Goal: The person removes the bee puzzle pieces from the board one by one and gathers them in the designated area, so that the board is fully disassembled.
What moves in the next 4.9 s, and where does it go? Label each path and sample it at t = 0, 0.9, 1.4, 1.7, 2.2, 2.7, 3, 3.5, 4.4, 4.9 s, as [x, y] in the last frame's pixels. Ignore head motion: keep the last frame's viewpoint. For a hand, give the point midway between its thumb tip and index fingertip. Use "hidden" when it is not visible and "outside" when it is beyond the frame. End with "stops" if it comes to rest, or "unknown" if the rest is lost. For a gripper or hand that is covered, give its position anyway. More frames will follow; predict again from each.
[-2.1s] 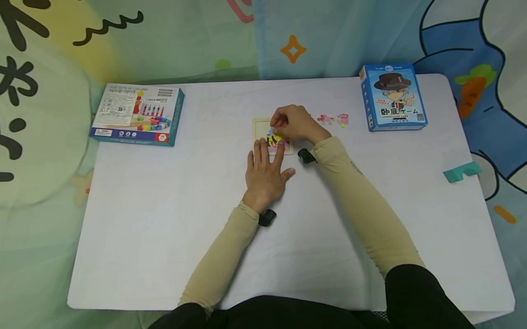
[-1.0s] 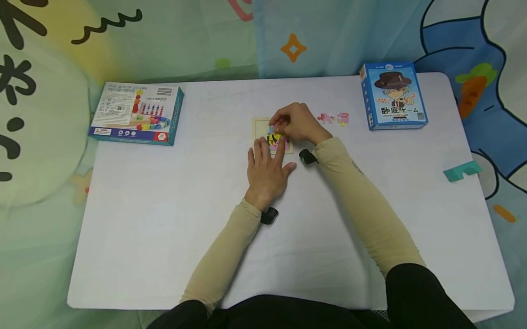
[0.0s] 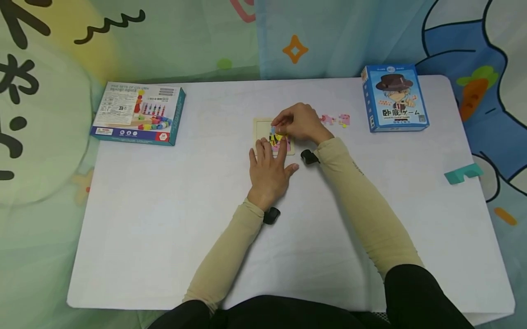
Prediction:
puzzle piece with blue wing and bee stripes: [274, 136] [274, 138] [274, 138] [275, 137] [274, 137] [271, 133] [280, 124] [325, 124] [328, 136] [328, 137]
right hand: [281, 129] [278, 129] [277, 129] [279, 128] [277, 136] [278, 130] [288, 118] [330, 117] [336, 136] [335, 136]

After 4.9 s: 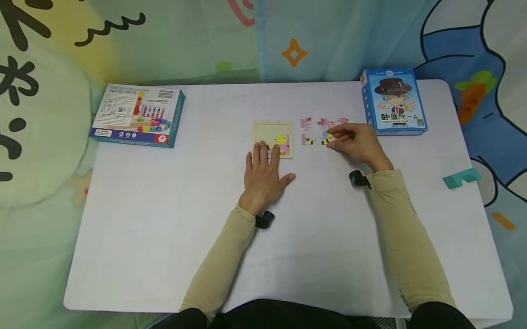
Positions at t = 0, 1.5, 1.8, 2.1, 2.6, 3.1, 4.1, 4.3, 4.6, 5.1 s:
puzzle piece with yellow bee head: [282, 140] [283, 139] [282, 139] [283, 139] [284, 131] [298, 130] [348, 131] [348, 134] [346, 140] [346, 139]
right hand: [334, 139] [289, 141] [289, 139] [290, 138] [291, 128] [304, 128] [355, 131] [356, 134] [354, 139] [352, 140]

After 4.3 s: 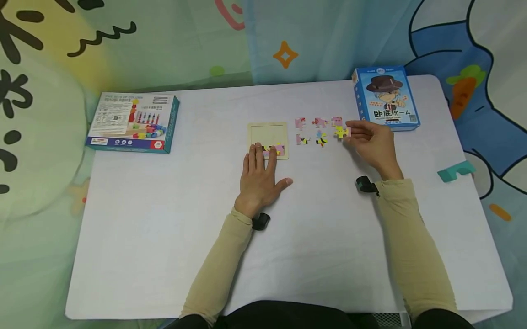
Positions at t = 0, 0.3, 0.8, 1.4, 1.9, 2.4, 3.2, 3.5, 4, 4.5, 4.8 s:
right hand: [350, 132] [348, 137] [346, 138] [346, 139] [337, 135] [284, 135] [266, 148] [266, 148] [263, 148] [264, 144] [271, 138]

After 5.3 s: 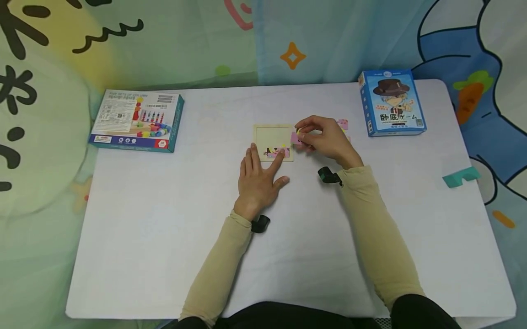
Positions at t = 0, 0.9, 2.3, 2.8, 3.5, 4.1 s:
pink corner puzzle piece with bee tail: [297, 137] [314, 154] [309, 158] [309, 157] hidden hidden
right hand: [303, 133] [319, 154] [315, 158] [311, 149] [290, 141] [276, 145]

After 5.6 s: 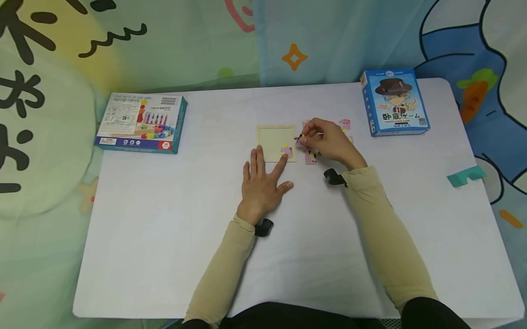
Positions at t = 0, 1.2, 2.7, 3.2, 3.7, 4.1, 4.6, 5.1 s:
pink edge puzzle piece with bee belly: [302, 140] [330, 158] stops
pink corner puzzle piece with orange flower: [287, 153] [287, 153] [287, 153] [286, 152] [285, 152] [286, 152] [286, 152] [312, 147]
right hand: [308, 139] [336, 158] [320, 150] [292, 151] [292, 152] [291, 151] [291, 151] [316, 148]

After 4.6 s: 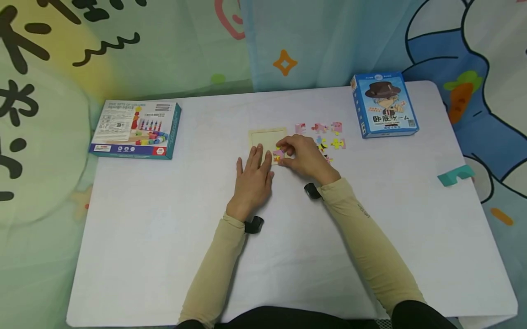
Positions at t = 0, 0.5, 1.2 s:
pink corner puzzle piece with orange flower: [279, 155] [304, 150] [346, 160]
right hand: [284, 154] [309, 150] [349, 160]

